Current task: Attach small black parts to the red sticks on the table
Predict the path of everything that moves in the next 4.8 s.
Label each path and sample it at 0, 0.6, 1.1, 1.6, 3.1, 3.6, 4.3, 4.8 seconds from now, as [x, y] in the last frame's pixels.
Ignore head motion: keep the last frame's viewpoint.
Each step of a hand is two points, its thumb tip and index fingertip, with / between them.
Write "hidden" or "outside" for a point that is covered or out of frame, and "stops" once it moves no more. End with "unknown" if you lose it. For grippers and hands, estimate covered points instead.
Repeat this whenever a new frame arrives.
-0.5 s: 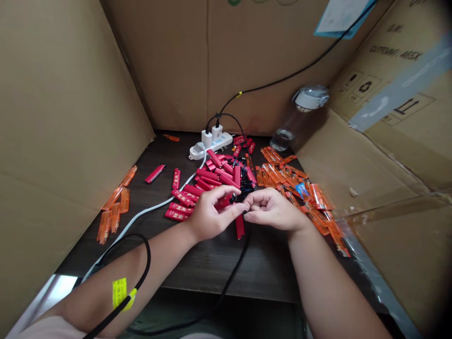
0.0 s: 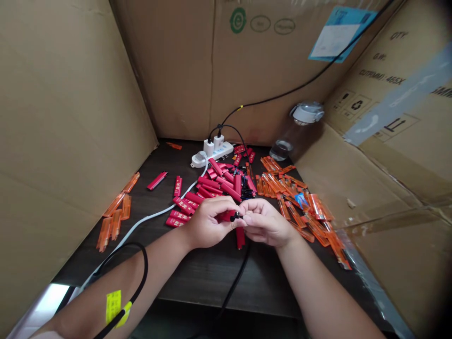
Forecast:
red stick with printed label: [226, 216] [209, 189] [213, 194] [222, 197] [226, 205] [228, 204] [228, 201] [224, 197]
small black part: [239, 216] [214, 184] [218, 188] [229, 192] hidden hidden hidden hidden
left hand: [245, 223]/[245, 219] [224, 186]/[224, 192] [227, 191]/[222, 198] [234, 198]/[235, 195] [235, 207]/[241, 194] [242, 211]/[244, 196] [241, 205]/[238, 199] [235, 198]/[234, 193]
right hand: [243, 218]/[242, 217] [247, 197]/[243, 197] [231, 208]/[231, 211] [244, 192]/[243, 194] [235, 202]/[234, 197] [242, 197]/[236, 199] [242, 194]/[237, 194] [245, 192]/[239, 193]

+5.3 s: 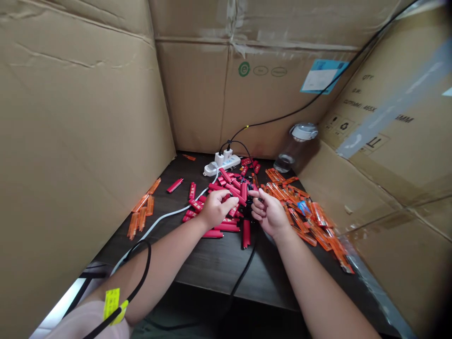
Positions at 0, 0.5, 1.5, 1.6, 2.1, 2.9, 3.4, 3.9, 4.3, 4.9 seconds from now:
red stick with printed label: [225, 199] [229, 200] [232, 207] [233, 207] [235, 209] [213, 190] [216, 190] stops
left hand: [239, 198]/[226, 206] [240, 197]/[231, 207] [236, 191]/[244, 211] [236, 190]/[244, 212] [239, 193]/[243, 215] [209, 174]/[220, 189] [213, 175]/[223, 190] stops
right hand: [258, 189]/[250, 193] [260, 195]/[250, 192] [252, 201]/[248, 193] [251, 201]/[247, 194] [249, 201]/[248, 202] [246, 210]/[245, 211] [241, 210]/[240, 208] [243, 210]/[241, 211] [244, 210]/[242, 211] [238, 210]/[237, 209]

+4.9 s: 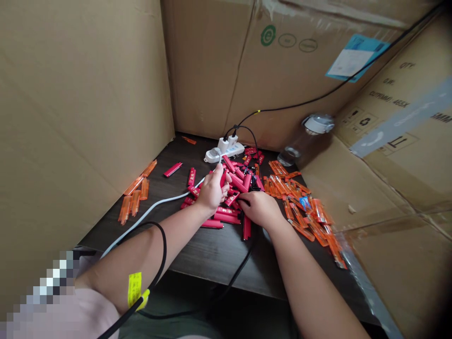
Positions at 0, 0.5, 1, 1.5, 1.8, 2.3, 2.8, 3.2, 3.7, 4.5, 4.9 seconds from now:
red stick with printed label: [223, 178] [229, 184] [240, 192] [239, 196] [240, 198] [244, 202] [244, 199] [243, 197] [243, 196] [206, 164] hidden
left hand: [221, 163]/[229, 180] [230, 168]/[235, 186] [246, 182]/[246, 197] [243, 180]/[247, 199] [245, 181]/[247, 201] [250, 185]/[251, 206] [250, 184]/[251, 203] [248, 184]/[247, 200] [249, 184]/[243, 203] [213, 163]/[211, 167] [184, 173]/[183, 171]
right hand: [240, 201]/[238, 200] [250, 193]/[249, 192] [257, 193]/[255, 190] [258, 194]/[254, 188] [258, 194]/[257, 190] [257, 190]/[256, 186] [253, 192]/[250, 188] [250, 195]/[248, 190] [247, 196]/[246, 194] stops

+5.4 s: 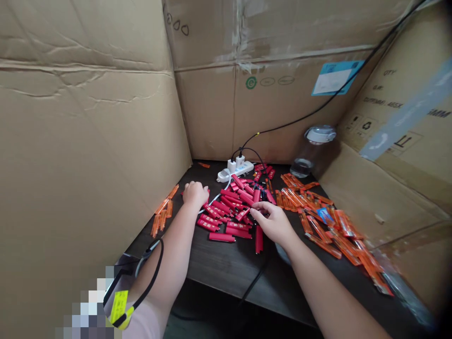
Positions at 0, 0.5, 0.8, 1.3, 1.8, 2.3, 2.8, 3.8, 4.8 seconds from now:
red stick with printed label: [207, 193] [208, 191] [210, 182] [229, 192] [228, 193] [229, 194] [229, 195] stops
left hand: [206, 188]/[202, 190] [210, 194]/[206, 194] [213, 184]/[211, 184] [238, 193]/[239, 190] [237, 194]/[238, 190] [239, 195]/[240, 190] [240, 196]/[242, 192] [241, 197]/[244, 193] [243, 197]/[245, 195]
right hand: [251, 209]/[250, 209] [252, 209]/[252, 209] [263, 206]/[263, 209] [272, 224]/[274, 229] [276, 227]/[274, 227] [265, 216]/[263, 212] [263, 217]/[262, 214] stops

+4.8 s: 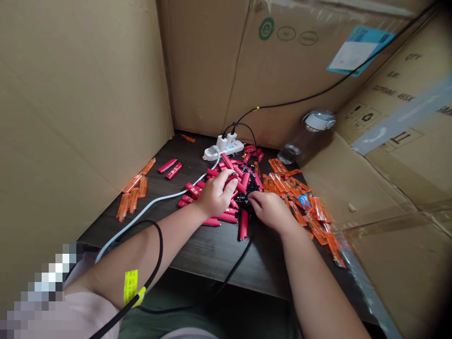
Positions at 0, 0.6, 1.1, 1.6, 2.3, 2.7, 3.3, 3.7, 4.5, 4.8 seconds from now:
red stick with printed label: [230, 180] [232, 187] [231, 185] [230, 186] [234, 191] [237, 201] [236, 201] [236, 198] [240, 193] [240, 194]
left hand: [236, 180]/[238, 178] [249, 187]/[242, 193] [248, 189]/[244, 189] [247, 188]/[242, 189] [249, 192]/[247, 191] [239, 213]/[245, 213] [239, 209]/[242, 213] [239, 204]/[242, 206] [247, 198]/[242, 199] [247, 198]/[242, 199]
right hand: [251, 199]/[247, 200] [253, 196]/[246, 192] [253, 188]/[250, 187] [251, 191]/[248, 189] [259, 190]/[257, 189] [256, 197]/[254, 195] [254, 200]/[250, 200] [247, 201]/[244, 192] [252, 198]/[246, 191] [252, 200]/[245, 193]

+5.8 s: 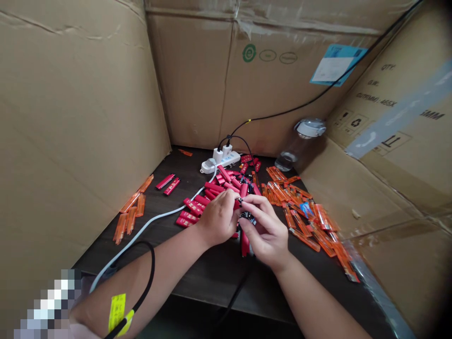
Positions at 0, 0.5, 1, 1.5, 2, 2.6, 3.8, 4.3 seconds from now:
red stick with printed label: [237, 204] [237, 204] [237, 205] [238, 205] [238, 205] [221, 192] [233, 203] [236, 205]
small black part: [240, 201] [241, 201] [240, 201] [241, 201] [242, 202] [223, 186] [240, 198] [242, 201]
left hand: [240, 208]/[242, 204] [240, 208]/[242, 204] [241, 208]/[242, 205] [242, 209]/[243, 206] [241, 209]/[242, 207] [230, 191]/[229, 195] [244, 206]/[243, 201] [238, 207]/[246, 199]
right hand: [245, 221]/[242, 204] [245, 218]/[241, 203] [246, 218]/[241, 204] [247, 219]/[241, 206] [247, 218]/[240, 206] [255, 216]/[249, 217] [254, 201]/[256, 200] [252, 208]/[248, 201]

